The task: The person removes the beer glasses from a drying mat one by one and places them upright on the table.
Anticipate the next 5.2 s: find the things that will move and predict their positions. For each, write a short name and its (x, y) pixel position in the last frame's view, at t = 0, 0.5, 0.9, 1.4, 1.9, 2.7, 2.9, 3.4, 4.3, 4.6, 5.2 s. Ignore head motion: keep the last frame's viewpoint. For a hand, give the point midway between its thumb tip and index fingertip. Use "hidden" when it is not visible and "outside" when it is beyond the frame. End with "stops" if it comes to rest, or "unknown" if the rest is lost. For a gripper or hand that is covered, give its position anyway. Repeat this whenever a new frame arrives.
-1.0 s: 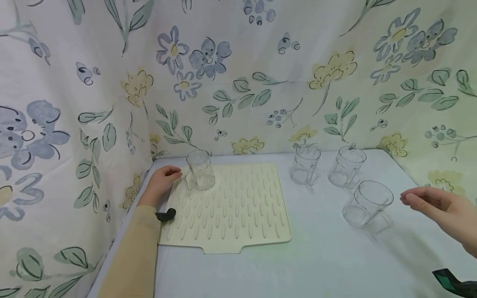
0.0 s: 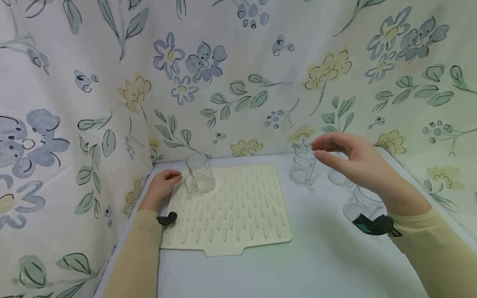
right hand: (314, 152) (267, 150) (239, 149) (217, 155) (204, 160) (200, 169) (200, 172) (199, 175) (198, 179) (198, 178) (194, 170)

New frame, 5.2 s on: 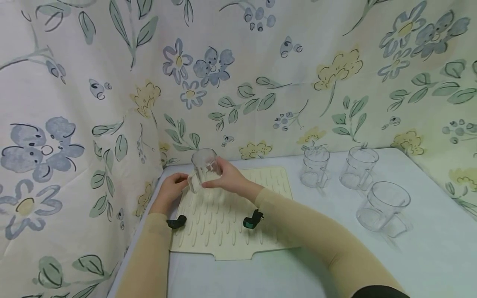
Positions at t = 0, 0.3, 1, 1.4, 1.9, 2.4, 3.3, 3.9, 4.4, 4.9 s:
clear glass beer mug: (206, 168) (208, 164) (219, 162) (228, 165) (249, 170) (264, 172) (270, 176) (267, 179) (263, 183) (257, 188)
left hand: (188, 179) (188, 178) (188, 179) (188, 178) (188, 178) (188, 179) (187, 177) (193, 155) (209, 158) (233, 178)
right hand: (203, 174) (203, 169) (213, 169) (222, 173) (241, 178) (258, 180) (265, 185) (261, 188) (259, 192) (254, 196)

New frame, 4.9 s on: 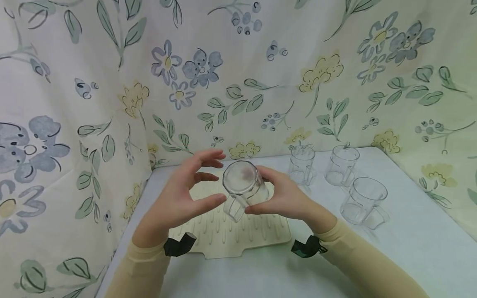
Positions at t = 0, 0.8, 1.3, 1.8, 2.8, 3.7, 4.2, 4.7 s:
clear glass beer mug: (246, 185) (243, 192) (245, 189) (246, 183) (239, 168) (244, 168) stops
left hand: (223, 175) (242, 192) (240, 190) (236, 185) (219, 175) (225, 175) (226, 173) (230, 173)
right hand: (243, 193) (242, 198) (245, 192) (254, 182) (254, 186) (258, 185) (262, 184) (267, 184)

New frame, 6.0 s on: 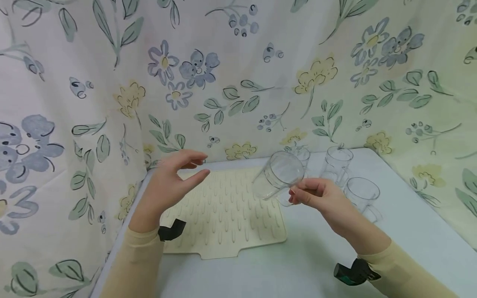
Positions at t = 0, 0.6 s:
clear glass beer mug: (279, 175) (304, 186)
left hand: (207, 166) (185, 158)
right hand: (292, 197) (315, 202)

